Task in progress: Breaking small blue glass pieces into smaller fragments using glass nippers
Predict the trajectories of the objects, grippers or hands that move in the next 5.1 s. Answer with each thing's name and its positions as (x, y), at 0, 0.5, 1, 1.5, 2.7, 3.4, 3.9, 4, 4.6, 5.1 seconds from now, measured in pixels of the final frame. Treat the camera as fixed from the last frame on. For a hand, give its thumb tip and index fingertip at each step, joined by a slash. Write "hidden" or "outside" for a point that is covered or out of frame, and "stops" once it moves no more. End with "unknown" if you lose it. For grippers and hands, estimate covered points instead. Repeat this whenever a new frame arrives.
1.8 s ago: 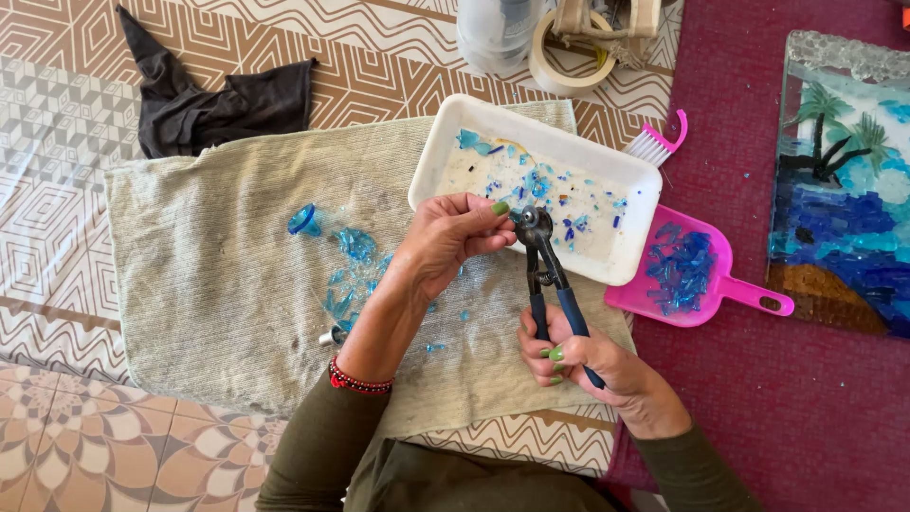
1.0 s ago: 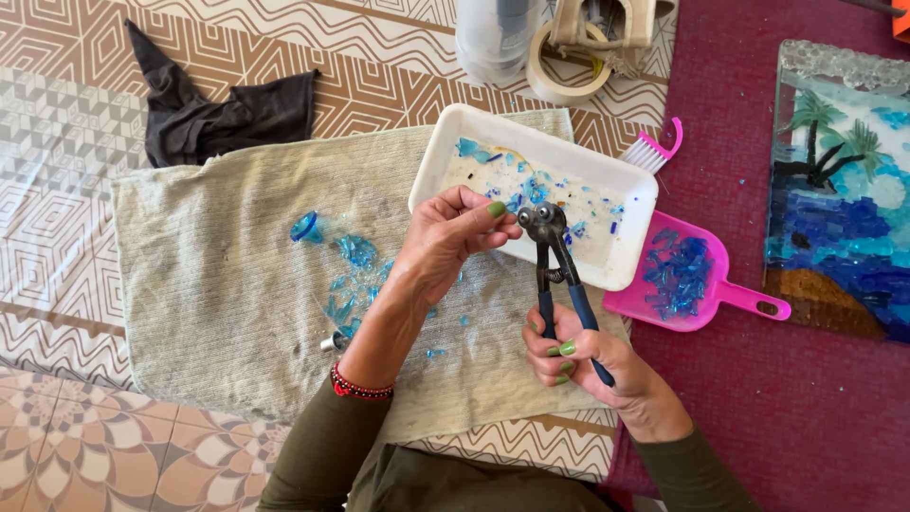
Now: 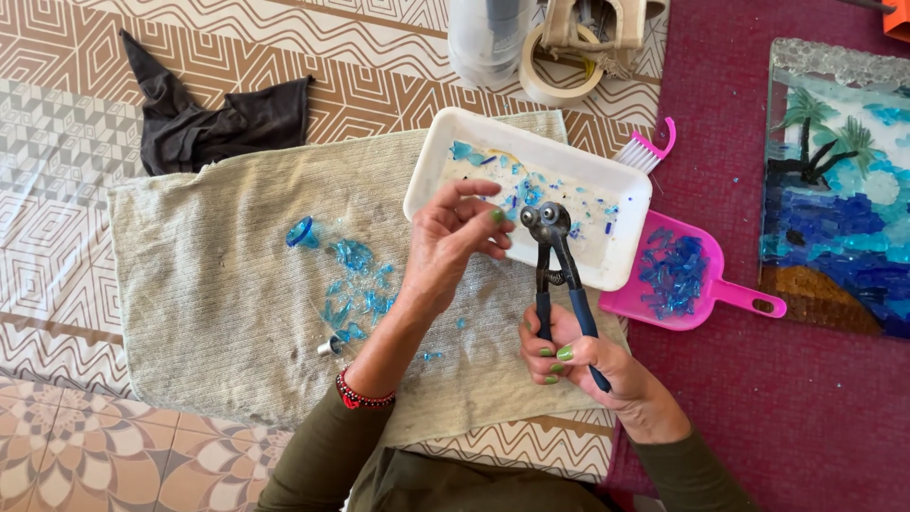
glass nippers with dark blue handles: (556, 276) (553, 277) (552, 279) (553, 272) (550, 277) (551, 278) (551, 279) (550, 279) (550, 275) (529, 270)
left hand: (502, 213)/(500, 195) (502, 218)/(501, 213) (494, 222)/(505, 203) (497, 215)/(501, 198) (511, 224)/(510, 216) (516, 228)/(515, 222) (518, 230)/(516, 223) (518, 230)/(516, 224) (514, 233)/(518, 218) (644, 259)/(678, 221)

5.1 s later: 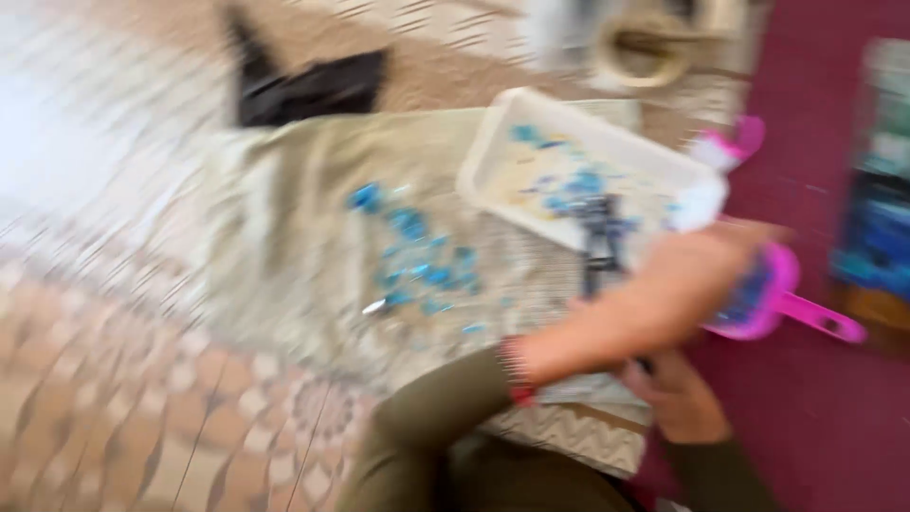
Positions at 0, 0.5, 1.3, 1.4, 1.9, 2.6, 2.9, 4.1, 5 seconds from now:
glass nippers with dark blue handles: (603, 265) (626, 270) (634, 272) (637, 270) (654, 263) (641, 271) (638, 271) (628, 269) (637, 266)
small blue glass shard: hidden hidden hidden hidden (597, 191) (621, 207) (624, 203) hidden (605, 193)
left hand: (735, 268)/(783, 232) (508, 261)/(524, 245) (415, 265)/(411, 269) (432, 255)/(432, 255) (593, 202)/(603, 173) (611, 208)/(612, 198) (609, 205)/(618, 199) (598, 211)/(609, 209) (592, 200)/(592, 178)
right hand: (603, 357)/(588, 316) (626, 341)/(608, 326) (641, 348)/(612, 328) (643, 346)/(613, 326) (643, 341)/(615, 307) (625, 347)/(601, 312) (626, 347)/(600, 311) (632, 340)/(608, 321) (634, 340)/(608, 315)

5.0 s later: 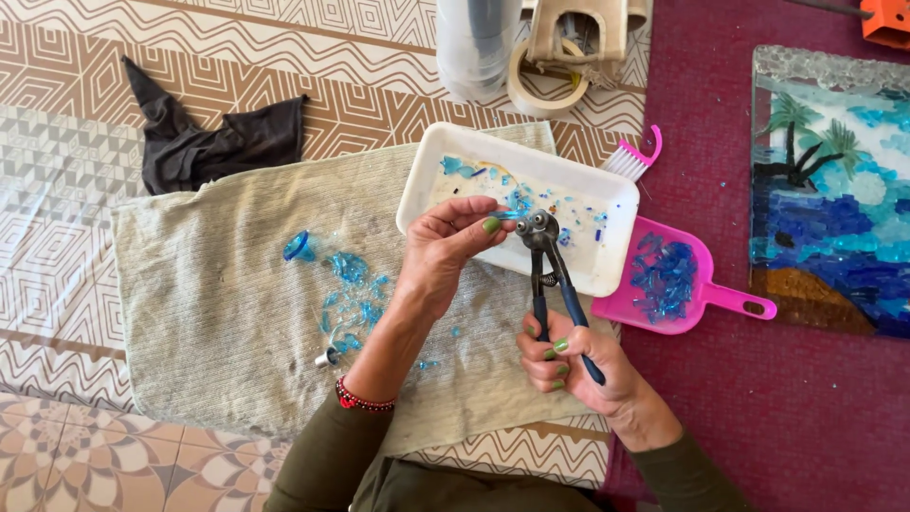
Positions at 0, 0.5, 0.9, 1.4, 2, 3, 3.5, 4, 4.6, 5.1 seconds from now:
glass nippers with dark blue handles: (549, 279) (547, 281) (547, 283) (547, 283) (563, 313) (550, 284) (553, 284) (546, 273) (536, 275) (533, 276)
small blue glass shard: hidden hidden hidden hidden hidden hidden (449, 260) (504, 211) stops
left hand: (496, 223)/(494, 202) (488, 214)/(481, 184) (495, 226)/(480, 182) (489, 227)/(486, 210) (642, 240)/(625, 229) (393, 292)/(400, 284) (441, 273)/(433, 267) (501, 210)/(503, 197) (494, 220)/(500, 213) (496, 219)/(499, 211)
right hand: (556, 351)/(531, 330) (555, 355)/(528, 331) (556, 357)/(530, 332) (555, 358)/(529, 332) (545, 351)/(525, 334) (558, 357)/(538, 338) (556, 364)/(529, 332) (545, 352)/(528, 319) (531, 351)/(514, 315) (538, 353)/(510, 312)

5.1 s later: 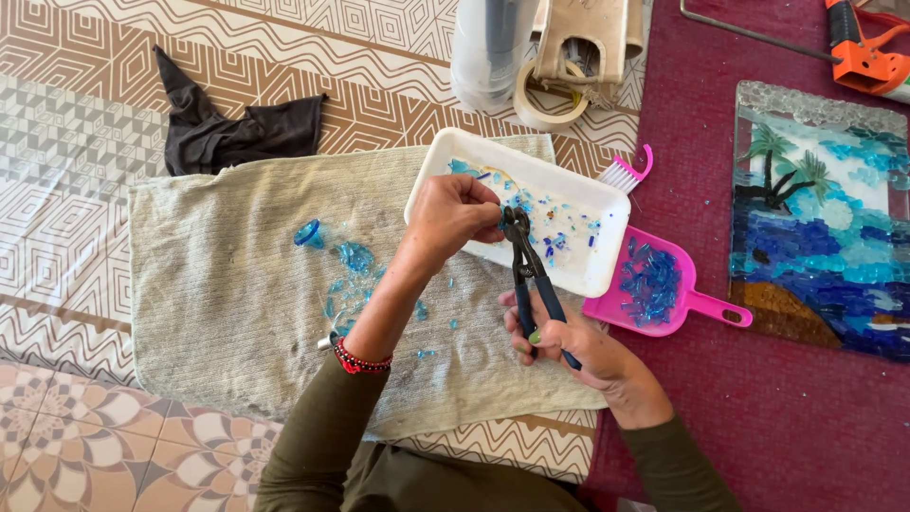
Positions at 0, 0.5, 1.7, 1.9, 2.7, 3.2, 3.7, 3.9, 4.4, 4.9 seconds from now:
glass nippers with dark blue handles: (528, 270) (525, 272) (504, 259) (504, 261) (503, 259) (511, 254) (520, 248) stops
left hand: (496, 214)/(499, 208) (499, 216)/(499, 212) (466, 164)/(507, 183) (469, 167)/(507, 186) (471, 170)/(503, 191) (485, 163)/(515, 184) (499, 176)/(516, 178) stops
right hand: (530, 341)/(504, 304) (529, 342)/(511, 315) (493, 301)/(486, 302) (492, 304)/(484, 303) (493, 315)/(484, 304) (503, 313)/(495, 300) (509, 308)/(502, 295) stops

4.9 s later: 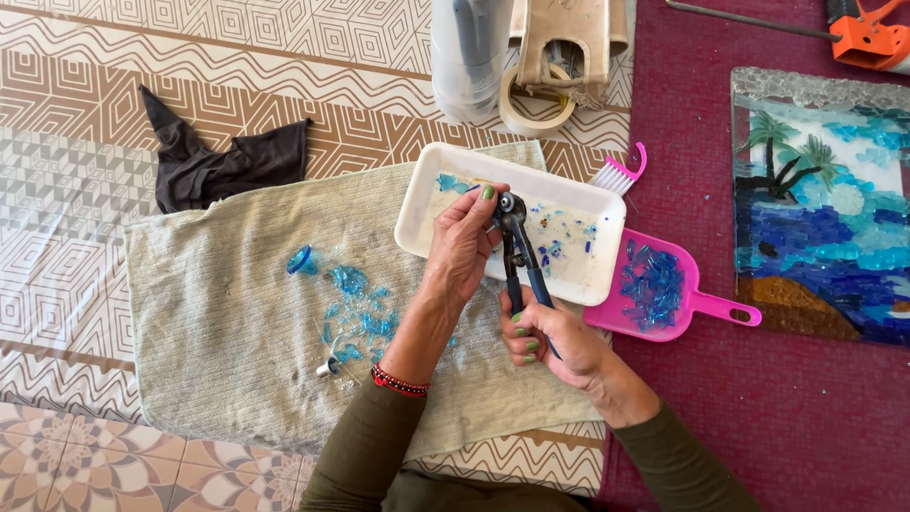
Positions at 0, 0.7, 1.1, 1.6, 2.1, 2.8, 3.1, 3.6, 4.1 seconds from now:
glass nippers with dark blue handles: (519, 260) (507, 274) (506, 276) (505, 275) (522, 261) (523, 259) (523, 258) (508, 270) (502, 279)
left hand: (490, 190)/(504, 189) (464, 188)/(502, 202) (463, 188)/(501, 205) (462, 185)/(497, 204) (493, 183)/(511, 190) (495, 191)/(510, 190) (496, 189)/(509, 188) (460, 182)/(507, 183) (452, 188)/(494, 206)
right hand: (511, 324)/(499, 308) (494, 319)/(484, 319) (491, 319)/(481, 320) (492, 323)/(486, 321) (509, 312)/(507, 311) (517, 320)/(501, 308) (516, 321)/(502, 309) (499, 325)/(494, 321) (489, 330)/(491, 335)

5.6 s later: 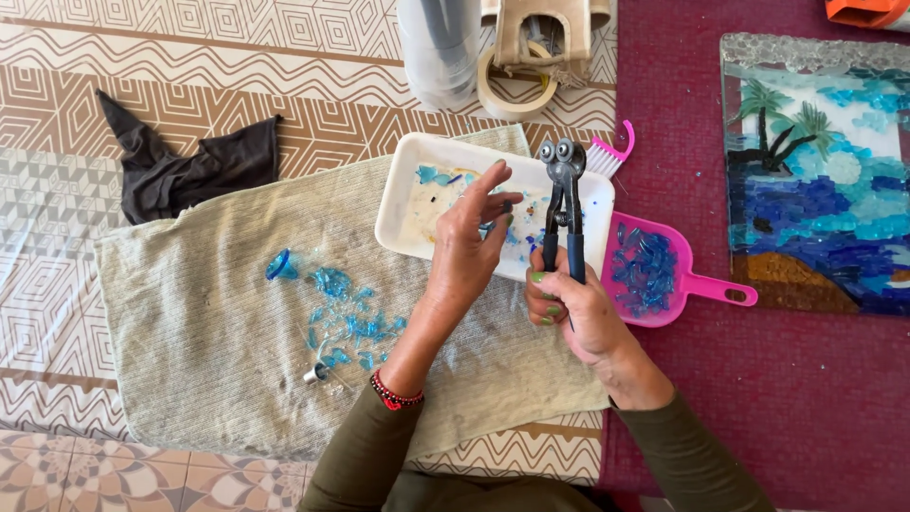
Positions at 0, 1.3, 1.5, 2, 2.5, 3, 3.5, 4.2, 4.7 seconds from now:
glass nippers with dark blue handles: (563, 218) (558, 221) (557, 221) (539, 231) (511, 253) (506, 255) (506, 257) (533, 237) (535, 235)
small blue glass shard: hidden (505, 199) (497, 197) (486, 188) (480, 196) (479, 201) (479, 205) hidden hidden
left hand: (503, 218)/(501, 162) (512, 209)/(507, 191) (507, 204)/(504, 190) (483, 192)/(480, 184) (475, 210)/(470, 206) (473, 211)/(470, 208) (471, 215)/(473, 210) (490, 204)/(480, 201) (478, 187)/(494, 180)
right hand: (531, 277)/(532, 267) (529, 280)/(530, 269) (529, 281)/(530, 269) (518, 289)/(516, 281) (505, 309)/(494, 304) (504, 319)/(493, 310) (504, 323)/(503, 312) (526, 296)/(517, 289) (526, 295)/(516, 285)

